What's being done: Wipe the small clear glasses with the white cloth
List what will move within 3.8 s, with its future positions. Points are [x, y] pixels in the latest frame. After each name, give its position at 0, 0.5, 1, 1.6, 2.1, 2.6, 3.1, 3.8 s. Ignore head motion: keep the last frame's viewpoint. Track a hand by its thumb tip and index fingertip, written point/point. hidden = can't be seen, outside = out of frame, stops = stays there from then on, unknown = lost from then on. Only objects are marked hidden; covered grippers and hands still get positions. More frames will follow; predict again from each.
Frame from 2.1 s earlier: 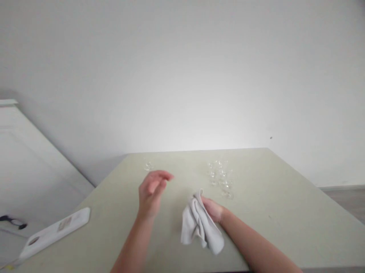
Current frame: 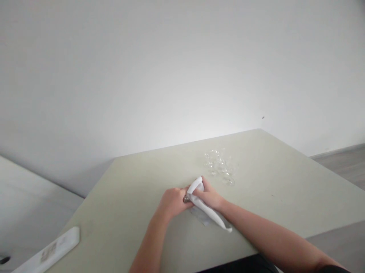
white cloth: [204, 208] [202, 210] [199, 210] [198, 200] [202, 206] [197, 196] [203, 203] [199, 194]
small clear stemmed glass: [188, 197] [195, 187] [193, 189] [191, 192] hidden hidden hidden hidden
left hand: [194, 203]/[191, 192] [196, 189]/[195, 188] [192, 189]/[190, 187] [190, 184]/[194, 191] [193, 187]/[191, 186] [190, 182]/[200, 192] [202, 193]/[195, 187] [187, 186]/[203, 188]
right hand: [192, 188]/[196, 184] [197, 190]/[197, 183] [195, 187]/[193, 183] [192, 202]/[193, 183] [195, 186]/[194, 187] [194, 200]/[191, 191] [193, 195]/[195, 190] [194, 202]/[192, 190]

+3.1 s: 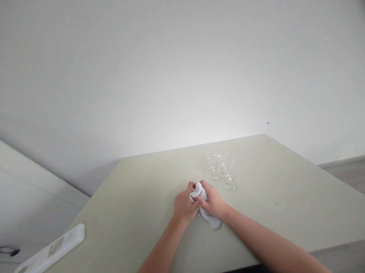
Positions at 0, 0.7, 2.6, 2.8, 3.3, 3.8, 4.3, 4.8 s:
white cloth: [204, 206] [200, 197] [203, 204] [204, 210] [209, 211] [207, 209] [208, 208] [202, 204]
small clear stemmed glass: hidden hidden [193, 191] [194, 197] [194, 198] [193, 198] [193, 198] [186, 183]
left hand: [203, 196]/[197, 190] [189, 188]/[204, 192] [195, 194]/[199, 190] [203, 202]/[198, 193] [204, 202]/[197, 194] [203, 202]/[195, 193] [203, 199]/[196, 193] [191, 186]/[190, 181]
right hand: [194, 198]/[196, 193] [195, 205]/[194, 193] [201, 193]/[197, 181] [194, 202]/[198, 194] [193, 204]/[194, 202] [195, 203]/[194, 204] [194, 199]/[194, 200] [199, 188]/[195, 184]

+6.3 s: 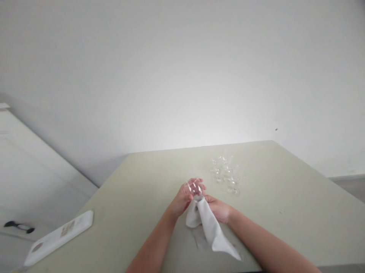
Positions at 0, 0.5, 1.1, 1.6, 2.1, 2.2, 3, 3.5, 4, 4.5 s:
white cloth: [209, 224] [211, 221] [211, 224] [203, 217] [205, 215] [206, 216] [214, 241] stops
small clear stemmed glass: [195, 190] [197, 186] [196, 188] [193, 181] [192, 186] [194, 188] [185, 180] [200, 186] [203, 191] [214, 188]
left hand: [192, 194]/[200, 180] [192, 185]/[200, 180] [190, 187]/[202, 180] [198, 185]/[194, 173] [198, 191]/[190, 174] [201, 195]/[192, 175] [189, 181]/[181, 169] [207, 192]/[200, 177] [206, 199]/[206, 195] [212, 206]/[217, 199]
right hand: [196, 206]/[195, 212] [199, 200]/[198, 204] [200, 203]/[198, 206] [197, 194]/[192, 192] [198, 190]/[193, 190] [197, 192]/[192, 192] [198, 229]/[196, 234] [199, 228]/[196, 236] [198, 230]/[196, 236] [198, 234]/[199, 240]

